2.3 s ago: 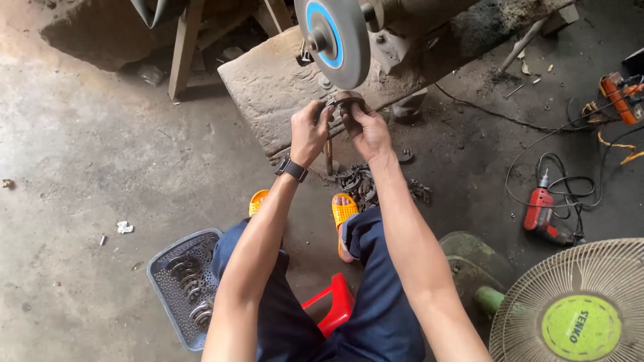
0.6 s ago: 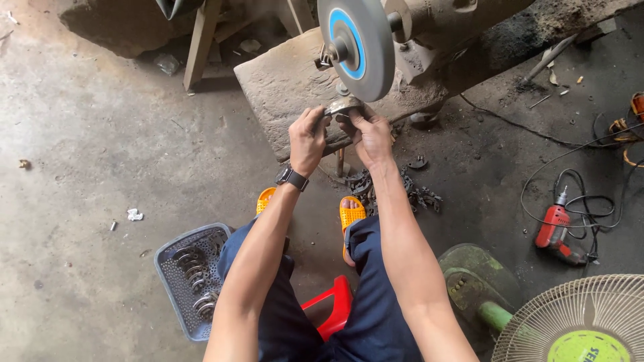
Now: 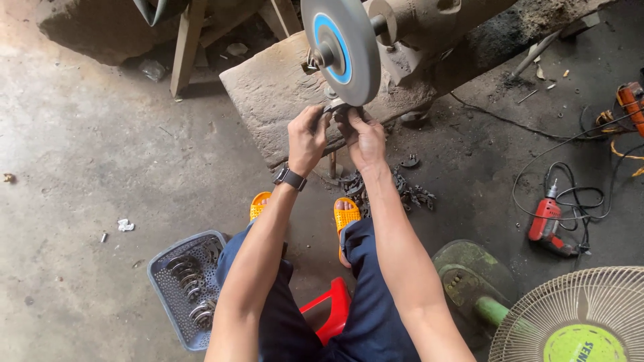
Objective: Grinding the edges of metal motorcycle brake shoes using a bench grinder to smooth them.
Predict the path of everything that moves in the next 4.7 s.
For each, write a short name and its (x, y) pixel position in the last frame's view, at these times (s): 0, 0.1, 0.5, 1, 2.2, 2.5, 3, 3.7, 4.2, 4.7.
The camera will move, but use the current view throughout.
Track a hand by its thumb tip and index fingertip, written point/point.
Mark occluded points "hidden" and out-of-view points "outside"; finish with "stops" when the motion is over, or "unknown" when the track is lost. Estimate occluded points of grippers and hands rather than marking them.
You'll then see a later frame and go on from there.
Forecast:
curved metal brake shoe: (338, 107) (340, 108) (335, 108) (335, 105) (338, 108) (326, 104) (322, 102) (324, 104) (324, 104) (338, 109)
left hand: (328, 112)/(329, 113) (334, 119)/(331, 119) (331, 120)/(331, 119) (326, 114)/(328, 115) (331, 119)/(331, 123) (319, 121)/(319, 125) (313, 120)/(316, 118) (314, 122)/(315, 120) (316, 118)/(317, 117) (323, 121)/(322, 122)
right hand: (351, 108)/(351, 107) (354, 106)/(356, 104) (348, 103)/(348, 101) (347, 104)/(347, 101) (351, 105)/(349, 103) (335, 102)/(334, 104) (330, 102)/(328, 103) (333, 104)/(330, 102) (337, 103)/(333, 102) (347, 114)/(347, 109)

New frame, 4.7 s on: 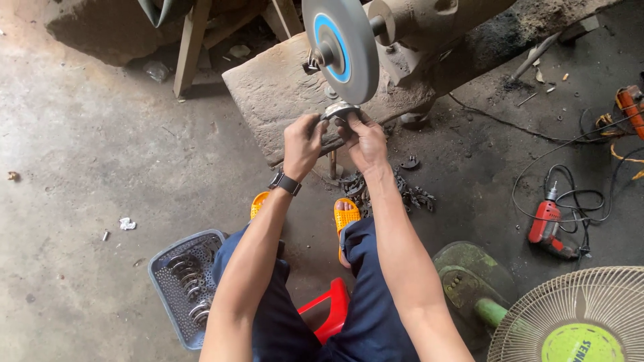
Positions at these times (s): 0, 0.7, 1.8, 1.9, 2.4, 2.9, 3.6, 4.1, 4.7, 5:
curved metal brake shoe: (340, 109) (343, 107) (356, 109) (351, 110) (350, 110) (333, 106) (344, 108) (328, 106) (326, 100) (318, 106)
left hand: (325, 120)/(324, 121) (337, 116)/(337, 112) (349, 111)/(348, 108) (344, 116)/(344, 113) (347, 119)/(349, 114) (325, 126)/(326, 124) (342, 124)/(346, 127) (316, 125)/(316, 127) (317, 114)/(316, 115) (303, 120)/(302, 121)
right hand: (349, 113)/(349, 109) (359, 100)/(356, 99) (371, 96)/(368, 98) (364, 97)/(361, 98) (360, 95)/(355, 98) (342, 105)/(340, 102) (356, 98)/(350, 101) (336, 106)/(331, 104) (338, 100)/(334, 101) (324, 106)/(320, 106)

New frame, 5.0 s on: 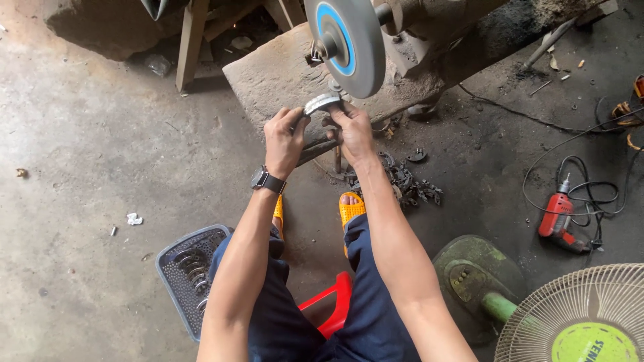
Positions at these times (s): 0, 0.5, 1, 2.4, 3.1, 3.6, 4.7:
curved metal brake shoe: (322, 103) (364, 108) (365, 104) (351, 104) (338, 155) (325, 232) (151, 323)
left hand: (307, 117)/(306, 119) (348, 116)/(348, 113) (348, 108)/(351, 106) (335, 115)/(336, 110) (339, 184)/(341, 180) (329, 265)/(330, 256) (166, 321)/(163, 325)
right hand: (329, 103)/(325, 102) (372, 113)/(368, 114) (374, 105)/(370, 110) (359, 102)/(356, 101) (337, 144)/(334, 151) (331, 217)/(327, 224) (342, 199)/(341, 196)

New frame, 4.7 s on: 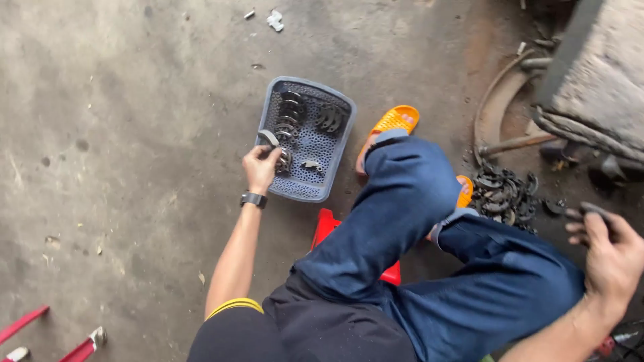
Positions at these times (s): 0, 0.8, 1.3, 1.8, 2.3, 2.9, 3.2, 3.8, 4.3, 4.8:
curved metal brake shoe: (268, 139) (288, 112) (288, 114) hidden hidden hidden hidden hidden hidden hidden
curved metal brake shoe: hidden hidden hidden hidden hidden (510, 240) (518, 260) outside outside outside
left hand: (280, 149)/(274, 150) (298, 116)/(295, 117) (299, 118)/(294, 118) (349, 146)/(343, 142) (366, 181)/(363, 175) (383, 126)/(381, 124) (516, 91)/(516, 86) outside outside outside
right hand: (588, 214)/(583, 208) (569, 201)/(565, 198) (560, 195)/(555, 192) (615, 238)/(612, 234) (500, 264)/(499, 266) (504, 242)/(499, 243) (514, 260)/(514, 254) outside outside outside

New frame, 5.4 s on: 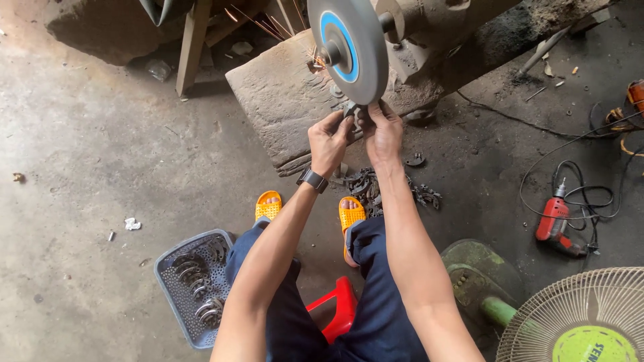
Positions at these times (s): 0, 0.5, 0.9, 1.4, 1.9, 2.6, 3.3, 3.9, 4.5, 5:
curved metal brake shoe: (355, 110) (352, 112) (353, 112) (335, 110) (335, 103) (345, 105) (329, 109) (336, 106) (335, 107) (324, 107)
left hand: (349, 116)/(353, 114) (350, 122)/(353, 119) (346, 120)/(349, 117) (320, 122)/(321, 115) (326, 115)/(328, 113) (339, 110)/(340, 112) (314, 120)/(312, 114) (330, 124)/(330, 125) (331, 125)/(330, 129) (316, 126)/(316, 124)
right hand: (372, 99)/(367, 99) (369, 102)/(365, 104) (369, 101)/(365, 103) (346, 111)/(344, 110) (347, 104)/(344, 104) (361, 104)/(358, 105) (337, 111)/(335, 107) (347, 104)/(345, 106) (345, 103)/(344, 107) (333, 106)/(331, 106)

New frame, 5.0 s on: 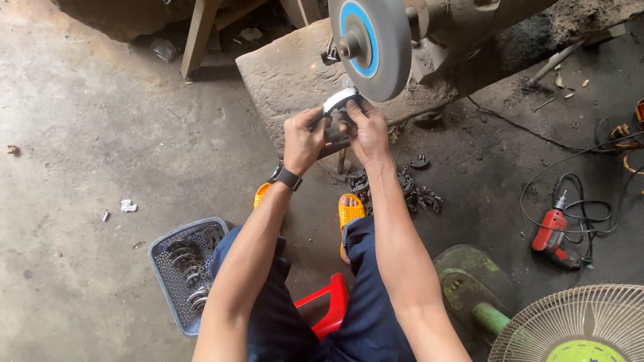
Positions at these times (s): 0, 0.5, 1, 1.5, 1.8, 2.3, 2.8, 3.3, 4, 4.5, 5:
curved metal brake shoe: (339, 99) (353, 100) (349, 96) (348, 98) (349, 97) (344, 95) (361, 99) (364, 99) (369, 104) stops
left hand: (329, 119)/(330, 116) (345, 119)/(346, 123) (337, 117)/(338, 119) (336, 116)/(337, 120) (338, 112)/(338, 113) (328, 110)/(331, 107) (353, 105)/(353, 102) (358, 104)/(357, 105) (359, 106)/(359, 105) (366, 101)/(366, 101) (365, 103)/(364, 103)
right hand: (349, 98)/(347, 99) (364, 99)/(362, 100) (358, 97)/(356, 98) (358, 99)/(355, 99) (363, 99)/(358, 99) (354, 99)/(352, 98) (379, 101)/(375, 100) (383, 99)/(379, 99) (389, 101)/(384, 102) stops

